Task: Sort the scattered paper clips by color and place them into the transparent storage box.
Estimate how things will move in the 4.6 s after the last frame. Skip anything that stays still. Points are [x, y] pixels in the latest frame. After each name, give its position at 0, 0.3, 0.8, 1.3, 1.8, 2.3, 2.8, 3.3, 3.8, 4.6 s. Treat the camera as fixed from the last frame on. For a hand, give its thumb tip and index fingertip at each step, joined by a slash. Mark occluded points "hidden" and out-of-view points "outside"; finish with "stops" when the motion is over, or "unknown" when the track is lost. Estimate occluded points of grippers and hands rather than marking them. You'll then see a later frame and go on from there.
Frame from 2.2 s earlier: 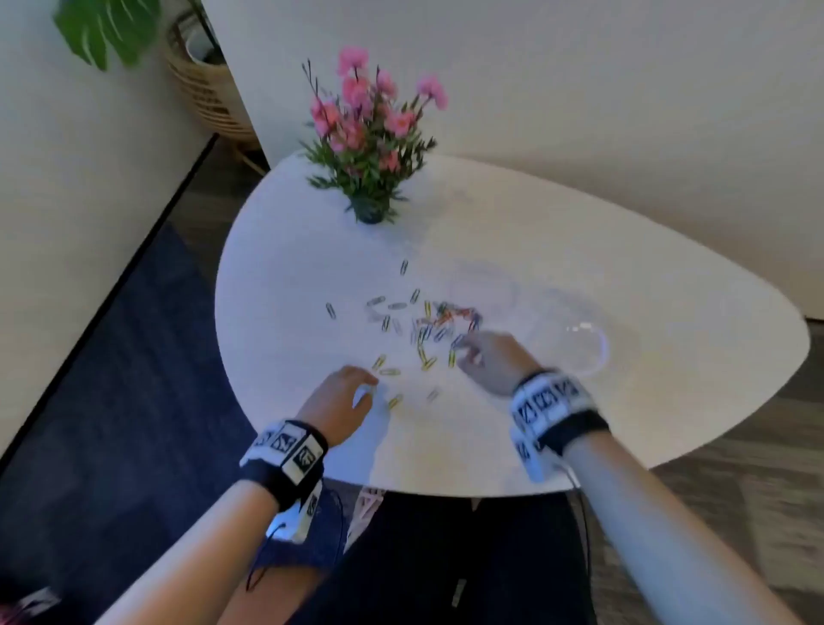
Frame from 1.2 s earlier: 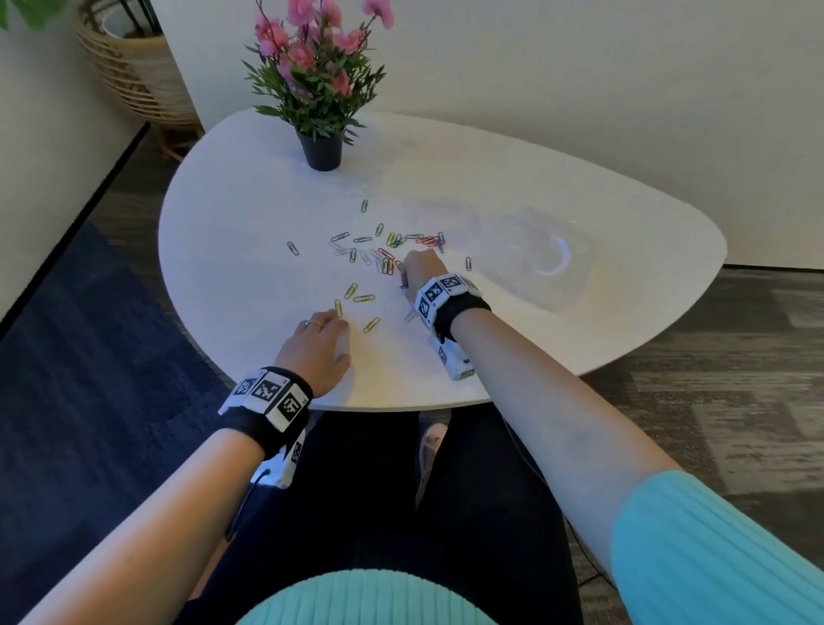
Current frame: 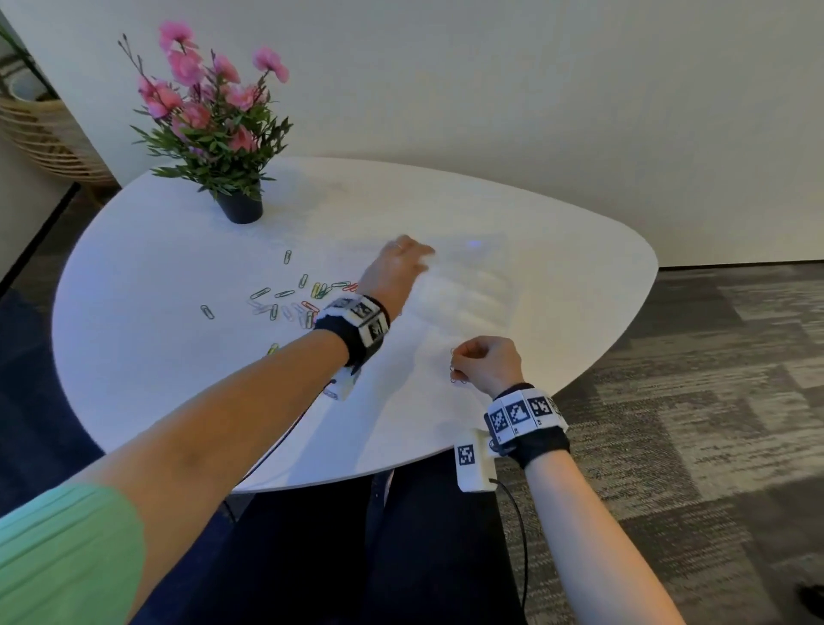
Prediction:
transparent storage box: [461, 296] [461, 296] [461, 296] [420, 334] [388, 340] stops
transparent plastic lid: [461, 268] [397, 202] [347, 231] stops
bunch of mixed-color paper clips: [456, 374] [454, 350] [461, 325] [461, 315] [406, 338] [425, 336] [437, 332] [458, 339] [449, 328] hidden
red paper clip: hidden hidden hidden hidden hidden [388, 339] [391, 319] [393, 301] [390, 301] [386, 300]
left hand: [418, 260]/[427, 248] [370, 231]/[368, 227] [409, 296]/[413, 267] [399, 350]/[393, 344] [408, 346]/[394, 313] [384, 329]/[379, 321] [394, 336]/[387, 327] [384, 302]/[388, 301] [394, 301]/[397, 296] [384, 343]/[387, 332]
right hand: [456, 361]/[453, 363] [458, 343]/[458, 342] [462, 323]/[456, 315] [465, 304]/[466, 307] [408, 326]/[399, 328] [414, 328]/[404, 326] [425, 319]/[411, 320] [454, 318]/[435, 327] [446, 310]/[425, 315] [449, 303]/[434, 311]

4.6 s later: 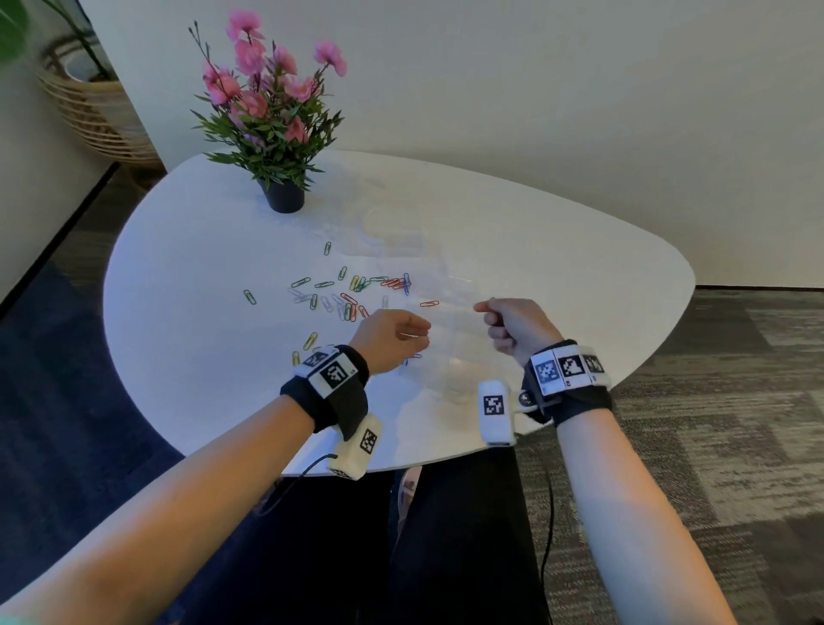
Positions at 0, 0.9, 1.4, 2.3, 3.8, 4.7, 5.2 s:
left hand: [425, 339]/[427, 328] [290, 393]/[296, 376] [290, 396]/[290, 375] [340, 379]/[341, 364] [298, 364]/[307, 367] [256, 368]/[279, 367] [261, 368]/[283, 368]
right hand: [491, 304]/[476, 312] [468, 356]/[458, 357] [394, 347]/[387, 323] [394, 338]/[385, 341] [384, 326]/[392, 334] [373, 340]/[379, 334] [374, 351]/[378, 336]

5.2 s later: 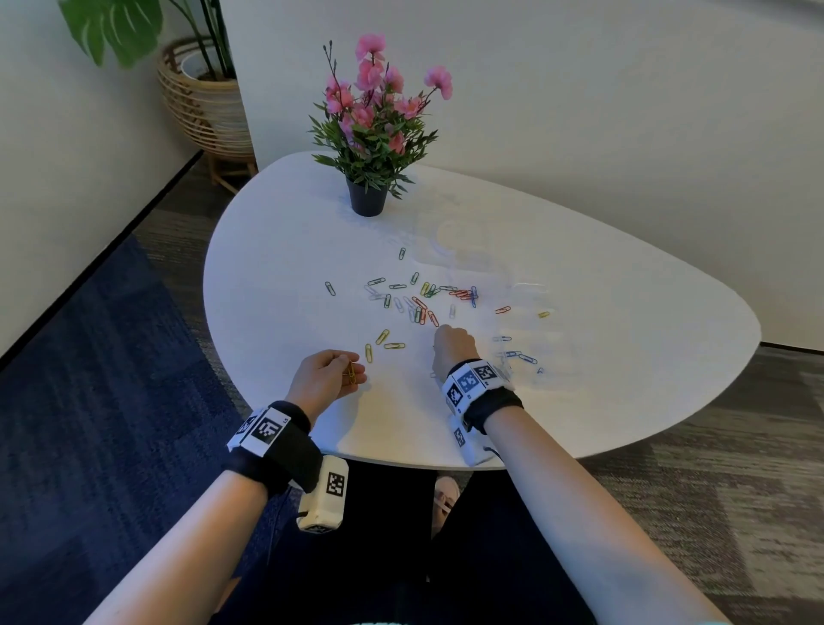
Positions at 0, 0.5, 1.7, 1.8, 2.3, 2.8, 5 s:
yellow paper clip: [394, 345] [394, 345] [379, 337] hidden hidden hidden hidden
left hand: [342, 355]/[359, 358] [344, 359]/[355, 363] [329, 339]/[324, 340] [337, 334]/[344, 342] [409, 308]/[423, 322] [380, 343]/[394, 345] [410, 311]/[420, 301]
right hand: [441, 356]/[443, 342] [408, 333]/[409, 347] [385, 334]/[387, 334] [387, 336]/[398, 348] [422, 340]/[408, 338] [549, 284]/[544, 293] [503, 260]/[505, 255]

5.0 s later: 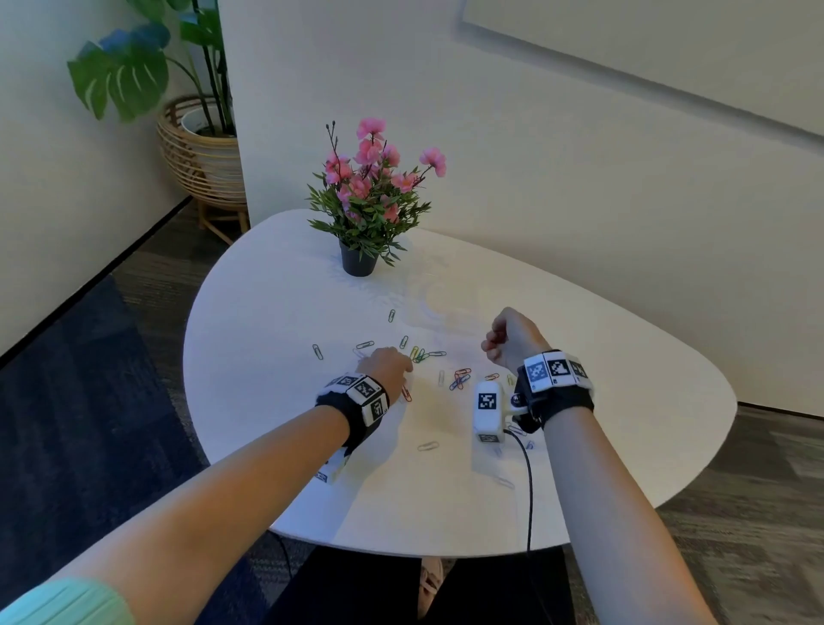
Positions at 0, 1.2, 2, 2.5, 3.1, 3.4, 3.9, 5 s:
bunch of red paper clips: [460, 379] hidden [440, 393] [428, 410] [429, 406] [429, 404] [429, 400] [506, 376]
left hand: [399, 378]/[409, 367] [393, 388]/[392, 384] [380, 367]/[377, 370] [349, 369]/[361, 377] [375, 387]/[361, 385] [359, 391]/[357, 386] [409, 367]/[408, 373] [354, 424]/[351, 397]
right hand: [493, 332]/[496, 329] [458, 372]/[472, 362] [439, 380]/[446, 390] [454, 368]/[453, 375] [426, 403]/[429, 405] [424, 394]/[422, 397] [437, 379]/[426, 387] [532, 347]/[527, 354]

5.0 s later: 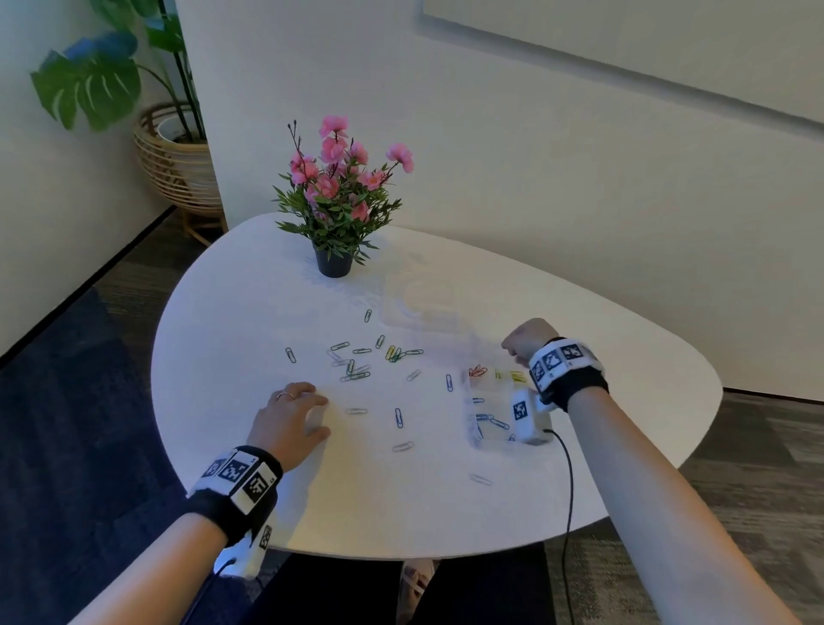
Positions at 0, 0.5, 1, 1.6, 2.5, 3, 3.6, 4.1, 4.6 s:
left hand: [326, 426]/[324, 399] [324, 432]/[315, 388] [324, 432]/[314, 387] [323, 434]/[314, 387] [323, 433]/[314, 388] [323, 433]/[314, 388] [324, 433]/[314, 388] [324, 434]/[314, 389] [319, 445]/[310, 396]
right hand: [508, 341]/[503, 348] [500, 367]/[512, 360] [497, 381]/[498, 381] [510, 385]/[504, 393] [502, 396]/[498, 397] [492, 393]/[484, 397] [528, 359]/[530, 374] [441, 360]/[442, 369] [347, 384]/[362, 368]

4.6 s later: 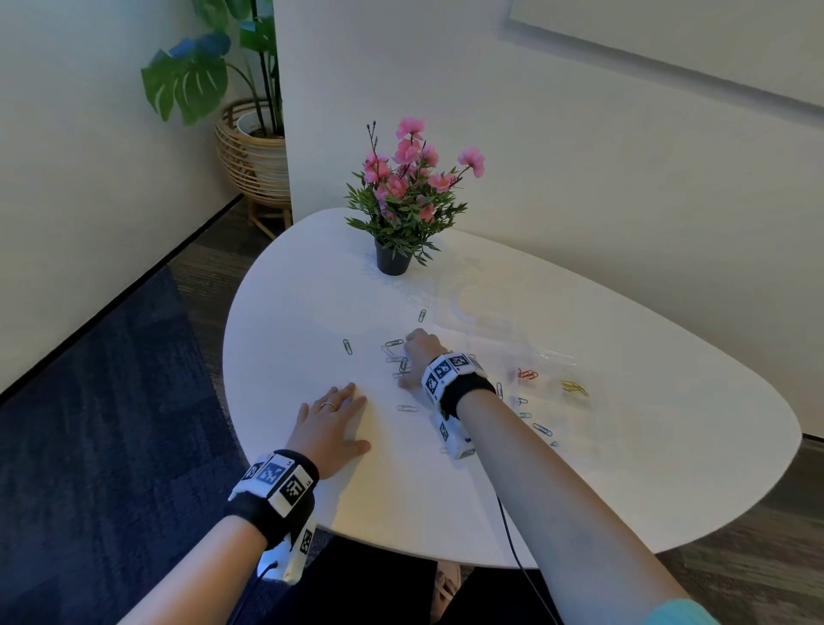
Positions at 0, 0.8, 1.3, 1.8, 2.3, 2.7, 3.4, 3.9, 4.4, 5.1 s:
white paper clip: [526, 493] [526, 493] [526, 493] [526, 493] [526, 493] [526, 493] hidden hidden [523, 493] [514, 456]
left hand: [370, 437]/[363, 389] [368, 437]/[363, 389] [368, 437]/[363, 389] [367, 436]/[360, 389] [367, 438]/[360, 391] [366, 438]/[359, 391] [367, 440]/[360, 393] [409, 419]/[420, 397] [408, 411]/[403, 403] [404, 382]/[389, 390]
right hand: [398, 381]/[413, 367] [447, 376]/[439, 371] [471, 372]/[438, 377] [558, 410]/[549, 401] [604, 424]/[595, 412] [616, 410]/[606, 409] [451, 450]/[447, 442] [488, 458]/[487, 453] [523, 494]/[528, 492] [511, 451]/[506, 452]

